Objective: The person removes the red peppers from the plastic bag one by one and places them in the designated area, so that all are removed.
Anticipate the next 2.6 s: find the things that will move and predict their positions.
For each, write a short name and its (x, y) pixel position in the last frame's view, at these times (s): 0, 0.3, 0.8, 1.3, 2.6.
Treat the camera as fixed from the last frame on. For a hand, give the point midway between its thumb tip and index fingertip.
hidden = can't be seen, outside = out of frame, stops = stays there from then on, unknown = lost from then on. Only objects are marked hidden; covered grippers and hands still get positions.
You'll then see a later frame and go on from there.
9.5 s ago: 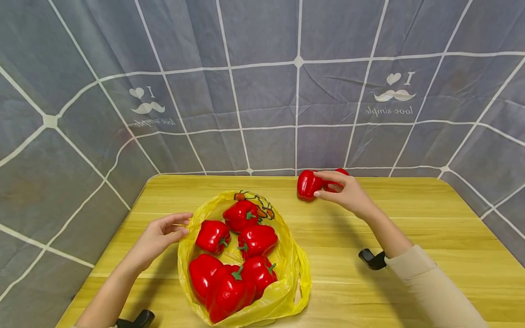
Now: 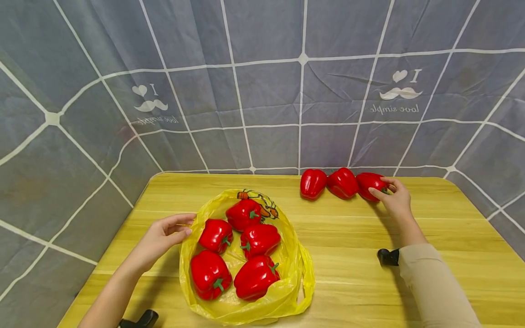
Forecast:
right hand: (375, 183) (374, 182) (378, 178) (385, 175) (320, 198)

